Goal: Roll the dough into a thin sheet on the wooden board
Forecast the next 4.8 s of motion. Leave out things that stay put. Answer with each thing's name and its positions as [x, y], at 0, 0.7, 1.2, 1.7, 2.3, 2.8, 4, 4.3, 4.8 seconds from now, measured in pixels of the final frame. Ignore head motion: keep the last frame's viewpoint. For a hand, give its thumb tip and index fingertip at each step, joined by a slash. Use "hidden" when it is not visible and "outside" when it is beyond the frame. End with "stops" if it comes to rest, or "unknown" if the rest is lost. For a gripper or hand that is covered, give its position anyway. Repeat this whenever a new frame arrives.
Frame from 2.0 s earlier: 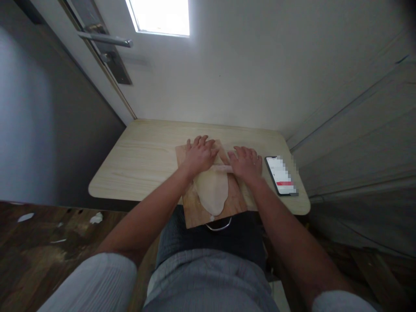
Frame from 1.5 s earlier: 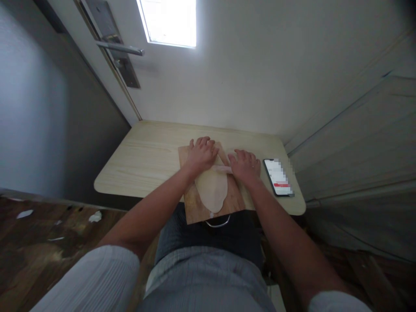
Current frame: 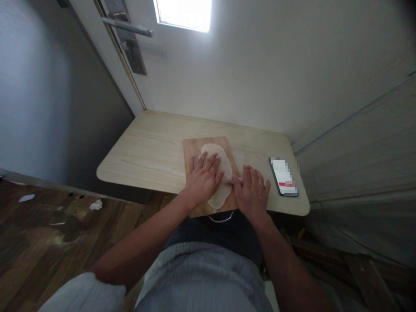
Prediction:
wooden rolling pin: [228, 180] [229, 167] [229, 163] [230, 159] [231, 161] [232, 164] [225, 188] [219, 188] [211, 167]
flat sheet of dough: [220, 175] [216, 178] [216, 179] [216, 178] [216, 178] [216, 178] [216, 174] [214, 173] [211, 178]
left hand: [222, 173]/[222, 160] [225, 152]/[224, 142] [226, 145]/[225, 141] [225, 138]/[223, 137] [226, 140]/[225, 138] [227, 145]/[227, 140] [221, 192]/[221, 177] [212, 192]/[213, 180] [203, 173]/[202, 167]
right hand: [236, 178]/[243, 167] [235, 157]/[240, 151] [234, 148]/[240, 143] [236, 142]/[243, 140] [236, 144]/[242, 143] [238, 148]/[243, 146] [230, 199]/[238, 186] [228, 201]/[230, 190] [219, 164]/[224, 156]

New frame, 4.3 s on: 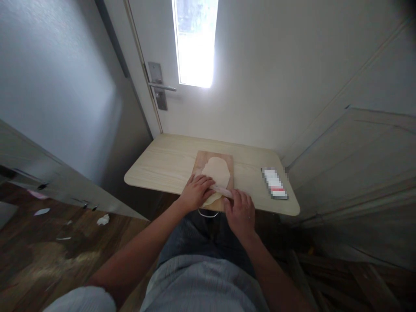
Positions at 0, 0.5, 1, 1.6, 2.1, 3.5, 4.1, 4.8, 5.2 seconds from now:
wooden rolling pin: [220, 190] [213, 174] [213, 171] [213, 169] [213, 170] [213, 168] [213, 166] [214, 173] [216, 182]
flat sheet of dough: [216, 178] [213, 183] [213, 182] [213, 182] [213, 182] [214, 182] [214, 182] stops
left hand: [214, 192]/[215, 184] [208, 178]/[206, 174] [207, 166]/[206, 160] [207, 158]/[206, 154] [207, 161]/[207, 155] [208, 159]/[206, 154] [208, 156]/[207, 152] [209, 166]/[207, 158] [210, 184]/[207, 173]
right hand: [227, 200]/[229, 192] [220, 172]/[223, 166] [222, 164]/[224, 157] [219, 155]/[223, 150] [220, 159]/[224, 153] [219, 158]/[223, 152] [217, 155]/[222, 151] [220, 164]/[224, 156] [223, 185]/[230, 174]

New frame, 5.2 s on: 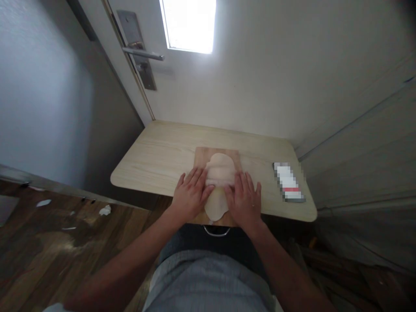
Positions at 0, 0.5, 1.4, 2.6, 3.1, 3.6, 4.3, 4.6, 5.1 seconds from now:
wooden rolling pin: [218, 183] [219, 172] [219, 164] [221, 170] [224, 167] [224, 162] stops
left hand: [212, 187]/[208, 172] [214, 166]/[210, 155] [214, 158]/[212, 150] [215, 166]/[216, 155] [221, 157]/[219, 149] [220, 150]/[217, 149] [219, 148]/[215, 150] [219, 149]/[214, 152] [219, 153]/[217, 151]
right hand: [227, 187]/[235, 173] [226, 166]/[232, 156] [225, 159]/[232, 149] [229, 163]/[235, 154] [231, 156]/[236, 150] [232, 146]/[234, 148] [230, 143]/[234, 149] [229, 147]/[234, 151] [231, 151]/[235, 151]

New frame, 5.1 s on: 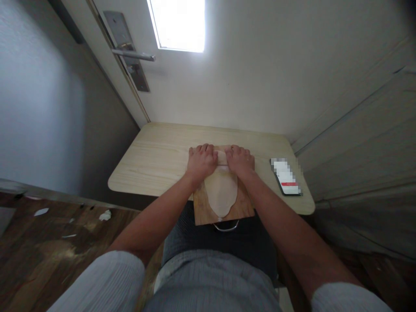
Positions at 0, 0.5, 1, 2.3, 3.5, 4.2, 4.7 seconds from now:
left hand: [216, 152]/[214, 151] [217, 160]/[214, 152] [217, 159]/[214, 151] [216, 143]/[211, 146] [216, 148]/[213, 146] [218, 161]/[214, 150] [219, 155]/[216, 148]

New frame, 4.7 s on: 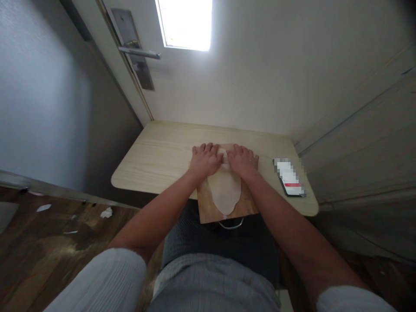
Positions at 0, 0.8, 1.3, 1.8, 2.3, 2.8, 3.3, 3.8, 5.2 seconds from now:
left hand: [222, 154]/[219, 147] [221, 145]/[217, 143] [221, 144]/[218, 143] [221, 151]/[219, 143] [222, 162]/[218, 152] [222, 159]/[217, 149] [223, 150]/[218, 143] [223, 144]/[217, 139] [225, 162]/[219, 151]
right hand: [230, 152]/[234, 147] [229, 142]/[235, 141] [230, 141]/[235, 140] [231, 148]/[237, 144] [231, 159]/[236, 153] [229, 155]/[235, 149] [226, 146]/[233, 143] [225, 140]/[234, 140] [230, 157]/[236, 151]

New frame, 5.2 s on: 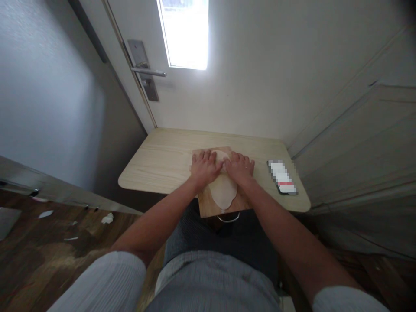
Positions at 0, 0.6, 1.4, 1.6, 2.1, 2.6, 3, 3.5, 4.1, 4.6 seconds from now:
wooden rolling pin: [223, 167] [223, 166] [223, 159] [222, 157] [222, 158] [222, 162] [222, 165] [224, 172] [223, 169] [221, 164]
left hand: [222, 163]/[216, 154] [221, 158]/[215, 150] [219, 151]/[216, 147] [219, 149]/[215, 148] [218, 150]/[214, 151] [220, 158]/[215, 151] [221, 161]/[215, 153] [222, 171]/[216, 159] [221, 166]/[216, 155] [220, 159]/[216, 150]
right hand: [227, 159]/[232, 154] [225, 156]/[232, 152] [226, 148]/[229, 147] [226, 146]/[229, 146] [226, 147]/[229, 146] [227, 153]/[230, 151] [227, 158]/[230, 154] [229, 167]/[231, 159] [227, 163]/[230, 156] [226, 157]/[229, 150]

